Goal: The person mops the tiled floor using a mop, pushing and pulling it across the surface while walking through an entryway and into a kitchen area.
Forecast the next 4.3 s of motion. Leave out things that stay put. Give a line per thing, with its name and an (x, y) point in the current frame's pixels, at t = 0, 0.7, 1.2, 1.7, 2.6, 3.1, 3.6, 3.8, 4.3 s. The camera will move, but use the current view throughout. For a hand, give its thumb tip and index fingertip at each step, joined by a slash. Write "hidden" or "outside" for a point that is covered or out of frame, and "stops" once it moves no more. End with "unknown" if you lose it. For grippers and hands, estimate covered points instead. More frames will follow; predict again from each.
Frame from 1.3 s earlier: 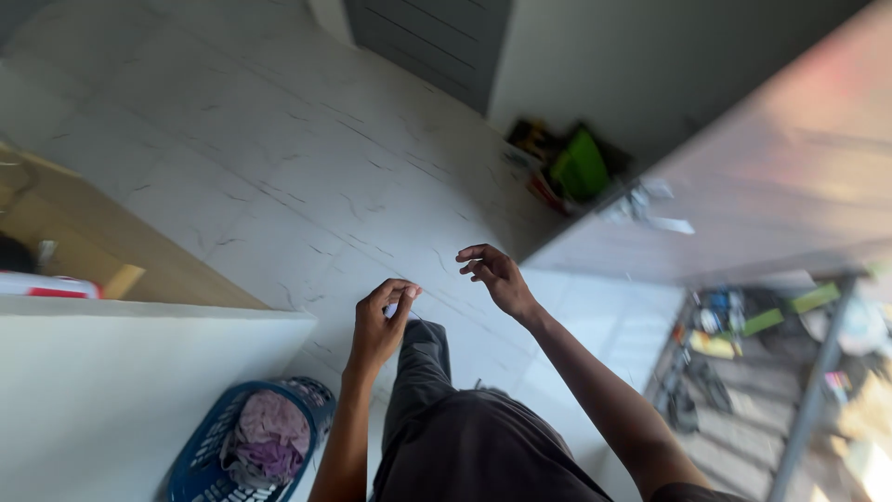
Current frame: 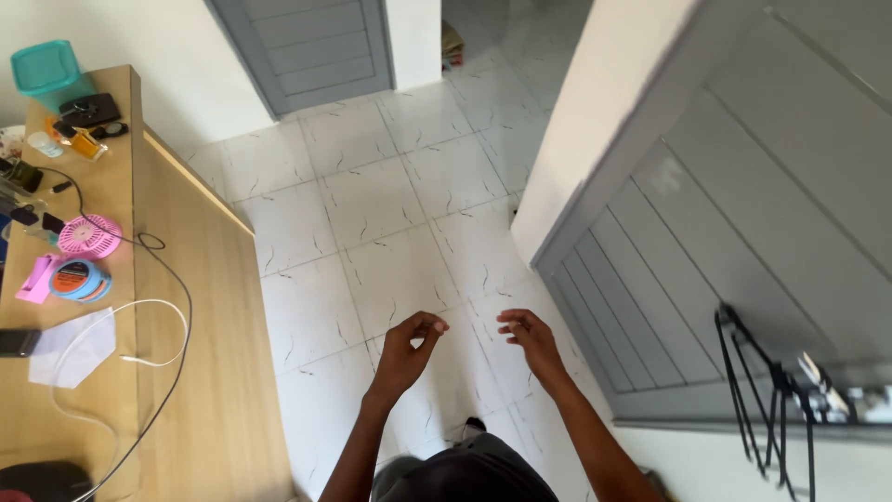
left hand: (439, 325)/(443, 328) (369, 191)/(375, 195) (303, 117)/(308, 124) (230, 31)/(244, 47) outside outside outside outside outside
right hand: (513, 323)/(502, 319) (431, 175)/(422, 177) (374, 115)/(367, 117) (324, 47)/(319, 51) (190, 3)/(186, 9) outside/(95, 2) outside outside outside

